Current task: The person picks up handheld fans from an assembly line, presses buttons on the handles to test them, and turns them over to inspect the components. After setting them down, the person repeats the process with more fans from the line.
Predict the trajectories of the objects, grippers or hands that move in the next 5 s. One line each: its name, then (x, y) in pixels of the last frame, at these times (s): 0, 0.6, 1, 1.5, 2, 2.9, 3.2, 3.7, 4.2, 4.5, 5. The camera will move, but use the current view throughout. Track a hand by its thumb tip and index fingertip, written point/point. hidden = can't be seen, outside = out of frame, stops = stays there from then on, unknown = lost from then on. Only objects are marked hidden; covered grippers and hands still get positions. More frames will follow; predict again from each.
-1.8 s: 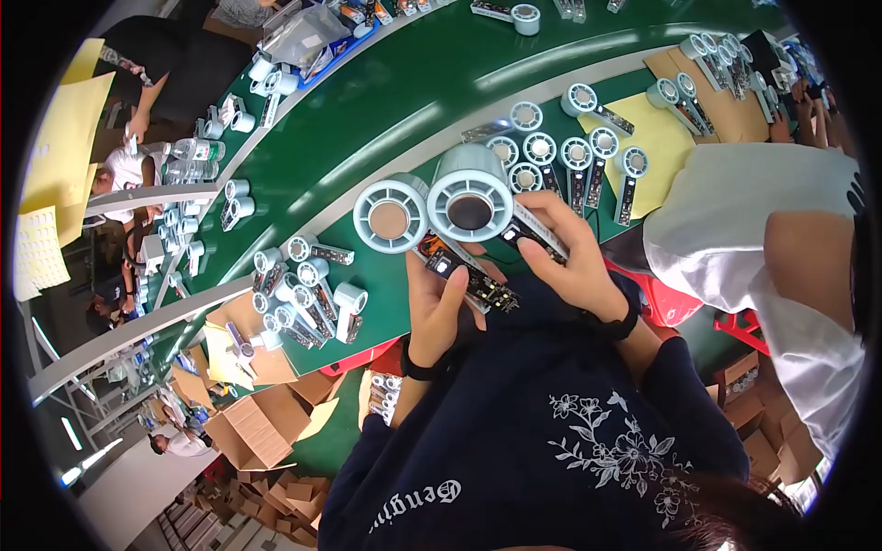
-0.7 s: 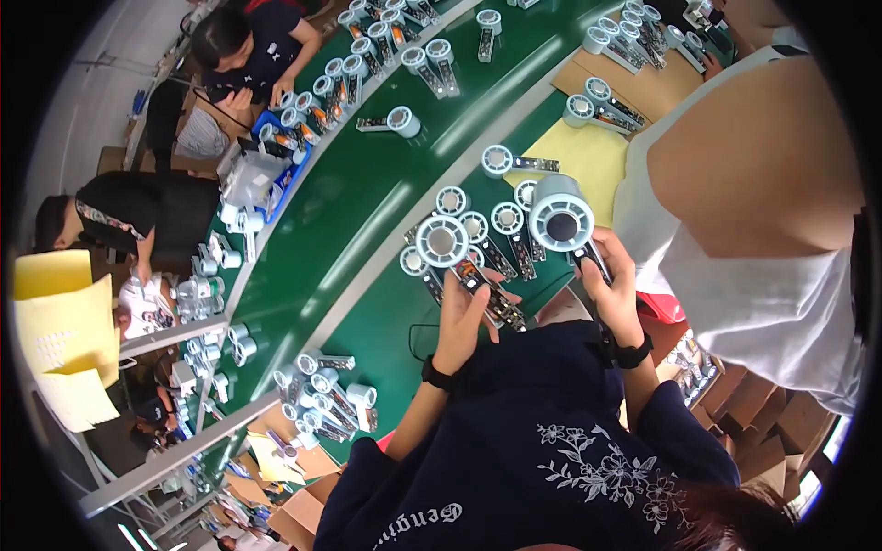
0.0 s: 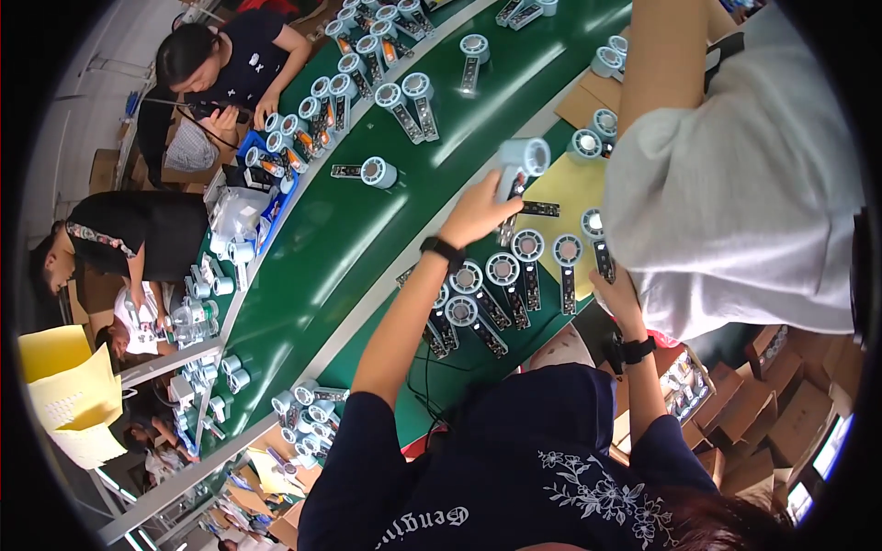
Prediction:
light blue handheld fan: (518, 168) (545, 178) stops
light blue handheld fan: (367, 172) (367, 172) (340, 192) (327, 228) (281, 397) (273, 524) (279, 513) (286, 506) stops
light blue handheld fan: (473, 61) (473, 61) (449, 77) (373, 114) (275, 374) (321, 463) (312, 478) (317, 472) stops
left hand: (517, 196)/(509, 176) (477, 180)/(476, 154) (328, 216)/(332, 189) (357, 264)/(356, 255) (344, 396)/(357, 368) (346, 466)/(348, 426) (347, 464)/(341, 424) (350, 459)/(343, 419) (356, 460)/(344, 422) (357, 464)/(352, 429) (358, 462)/(345, 423)
right hand: (594, 272)/(596, 261) (522, 194)/(518, 176) (447, 103)/(463, 104) (411, 146)/(417, 150) (384, 363)/(372, 333) (385, 445)/(370, 416) (380, 453)/(371, 424) (387, 445)/(377, 414) (395, 440)/(380, 413) stops

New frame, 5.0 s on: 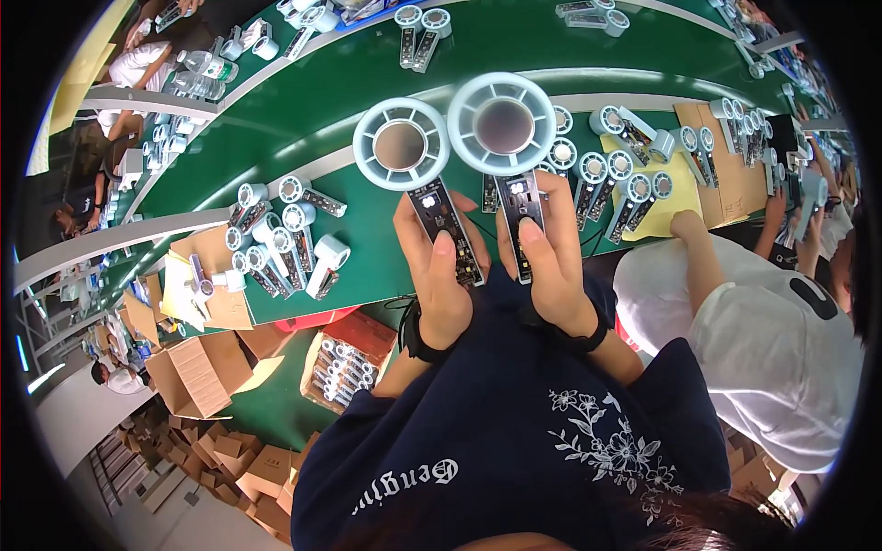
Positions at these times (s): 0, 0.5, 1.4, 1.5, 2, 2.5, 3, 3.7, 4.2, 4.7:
light blue handheld fan: (419, 182) (424, 186) (436, 188) (440, 186) (464, 170) (546, 109) (566, 109) (574, 112) stops
light blue handheld fan: (511, 163) (520, 169) (535, 173) (542, 169) (559, 157) (671, 134) (673, 203) (685, 218) hidden hidden
light blue handheld fan: (328, 264) (328, 264) (328, 264) (328, 264) (328, 264) (328, 264) (328, 264) (328, 264) (324, 262) (346, 268)
left hand: (442, 234)/(432, 183) (440, 228)/(435, 185) (449, 223)/(437, 182) (451, 220)/(440, 183) (473, 202)/(473, 179) (538, 126)/(530, 123) (548, 114)/(553, 101) (560, 108)/(562, 100) (329, 231)/(311, 227) (348, 282)/(325, 264)
right hand: (519, 223)/(517, 182) (531, 216)/(519, 184) (531, 219)/(535, 180) (539, 213)/(539, 180) (547, 204)/(554, 170) (649, 156)/(639, 161) (655, 221)/(660, 221) (664, 230)/(674, 222) (568, 163)/(564, 158) (332, 219)/(336, 197)

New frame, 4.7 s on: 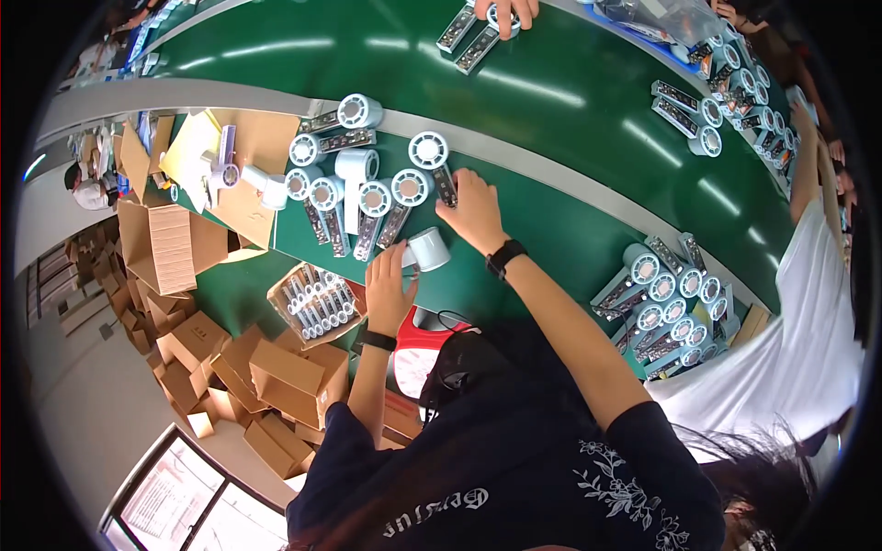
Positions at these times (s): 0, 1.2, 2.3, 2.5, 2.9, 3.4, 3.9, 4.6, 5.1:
light blue handheld fan: (416, 253) (513, 292) (647, 362) (652, 370) (640, 361) (638, 364) (634, 356) (629, 353) (619, 347)
light blue handheld fan: (436, 164) (657, 368) (693, 415) (698, 424) (689, 420) (690, 419) (689, 419) (685, 416) (672, 404)
left hand: (416, 277)/(404, 247) (530, 358)/(539, 291) (634, 462)/(673, 356) (635, 471)/(679, 366) (627, 464)/(666, 360) (627, 464)/(669, 365) (623, 458)/(667, 358) (624, 454)/(665, 353) (626, 432)/(657, 362)
right hand: (439, 204)/(457, 181) (644, 407)/(637, 371) (665, 450)/(671, 398) (666, 459)/(670, 402) (657, 458)/(665, 397) (659, 455)/(670, 399) (653, 448)/(665, 411) (659, 444)/(662, 400) (652, 419)/(657, 401)

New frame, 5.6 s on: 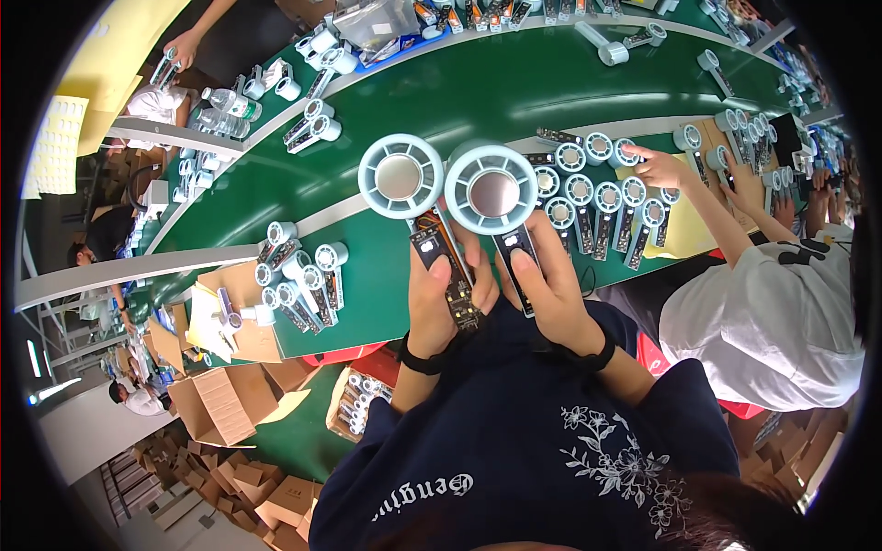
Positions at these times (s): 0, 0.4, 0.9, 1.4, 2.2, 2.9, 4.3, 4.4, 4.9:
light blue handheld fan: (420, 220) (431, 221) (499, 193) (618, 143) (643, 138) stops
light blue handheld fan: (503, 220) (503, 220) (562, 207) (653, 185) (683, 211) stops
light blue handheld fan: (604, 45) (604, 45) (604, 45) (604, 45) (604, 45) (535, 43) (444, 150) (437, 173) (401, 246)
light blue handheld fan: (646, 36) (646, 36) (646, 36) (646, 36) (646, 36) (584, 35) (608, 159) (589, 168) (547, 160)
left hand: (437, 257)/(456, 216) (459, 261)/(493, 243) (526, 227)/(550, 214) (633, 172)/(633, 175) (585, 104)/(590, 92) (494, 54)/(515, 44) (430, 215)/(452, 195) (429, 223)/(451, 207) (442, 235)/(492, 192)
right hand: (511, 256)/(503, 235) (519, 259)/(509, 234) (573, 241)/(568, 214) (658, 212)/(656, 195) (671, 140)/(666, 129) (554, 39)/(580, 54) (614, 197)/(590, 188) (594, 206)/(574, 188) (559, 205)/(544, 176)

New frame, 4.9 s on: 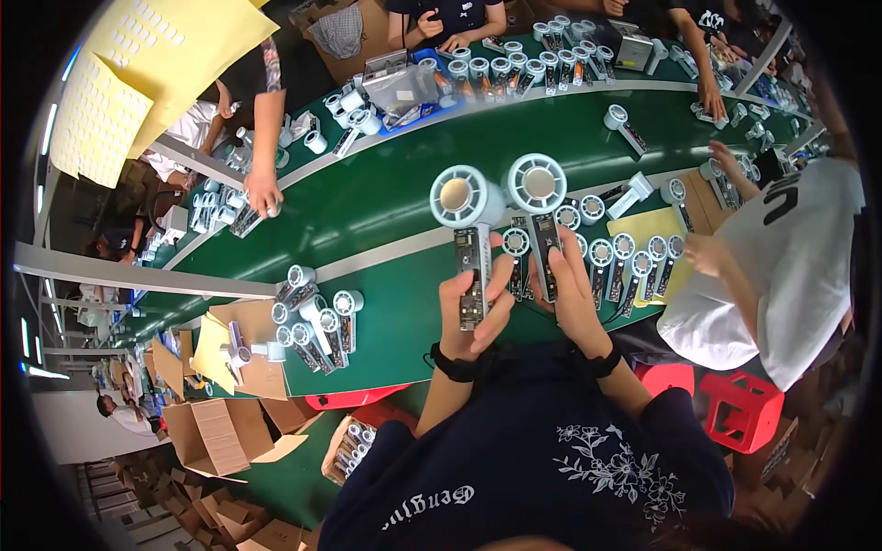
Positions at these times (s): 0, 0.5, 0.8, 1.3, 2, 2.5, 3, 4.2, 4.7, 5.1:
light blue handheld fan: (469, 231) (493, 225) (503, 226) (537, 228) (557, 232) (551, 235) (553, 238) (550, 249) (587, 243) (654, 229)
light blue handheld fan: (542, 212) (556, 220) (550, 218) (566, 221) (576, 223) (573, 226) (573, 227) (576, 242) (603, 246) (655, 244)
left hand: (461, 272)/(500, 239) (491, 256)/(516, 232) (499, 271)/(511, 239) (526, 278)/(523, 240) (528, 283)/(524, 243) (518, 281)/(518, 244) (522, 285)/(519, 245) (514, 281)/(525, 275) (539, 279)/(553, 287) (595, 262)/(600, 266)
right hand: (553, 251)/(541, 229) (564, 260)/(553, 237) (559, 259)/(546, 238) (563, 268)/(553, 244) (568, 273)/(558, 244) (571, 267)/(556, 244) (569, 266)/(555, 247) (563, 279)/(561, 252) (583, 284)/(585, 255) (626, 277)/(631, 256)

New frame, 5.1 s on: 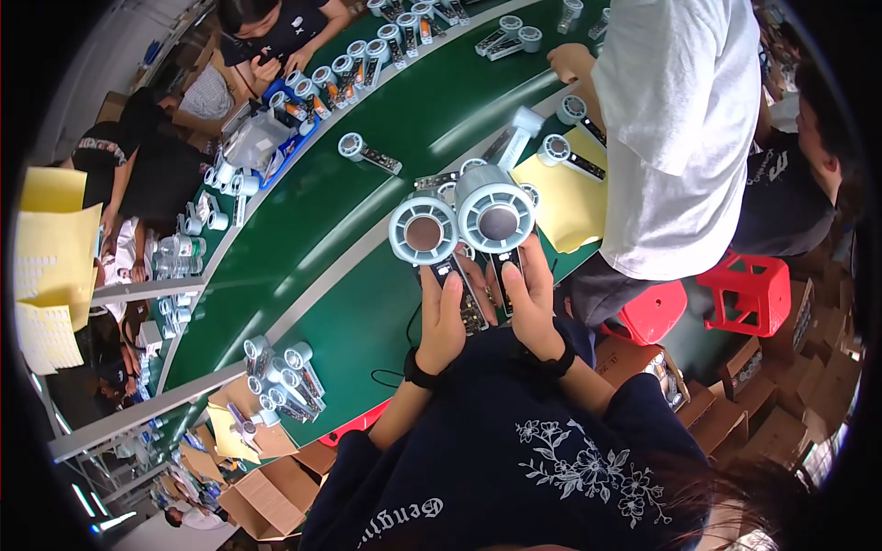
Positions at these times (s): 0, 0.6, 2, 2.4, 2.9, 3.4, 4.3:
light blue handheld fan: (436, 255) (576, 214) hidden hidden hidden hidden hidden
light blue handheld fan: (500, 231) (595, 221) hidden hidden hidden hidden hidden
light blue handheld fan: (302, 368) (302, 368) (320, 352) (296, 332) (291, 320) (313, 316) (309, 316)
light blue handheld fan: (365, 153) (365, 153) (346, 174) (315, 222) (368, 257) (379, 285) (363, 278)
left hand: (446, 272)/(467, 264) (579, 224)/(568, 223) (347, 352)/(340, 358) (322, 333)/(322, 328) (312, 344)/(315, 310) (336, 349)/(342, 311) (332, 348)/(336, 304)
right hand: (503, 264)/(504, 235) (581, 230)/(576, 233) (364, 188)/(367, 179) (329, 227)/(339, 236) (400, 288)/(389, 259) (417, 320)/(396, 278) (404, 311)/(384, 271)

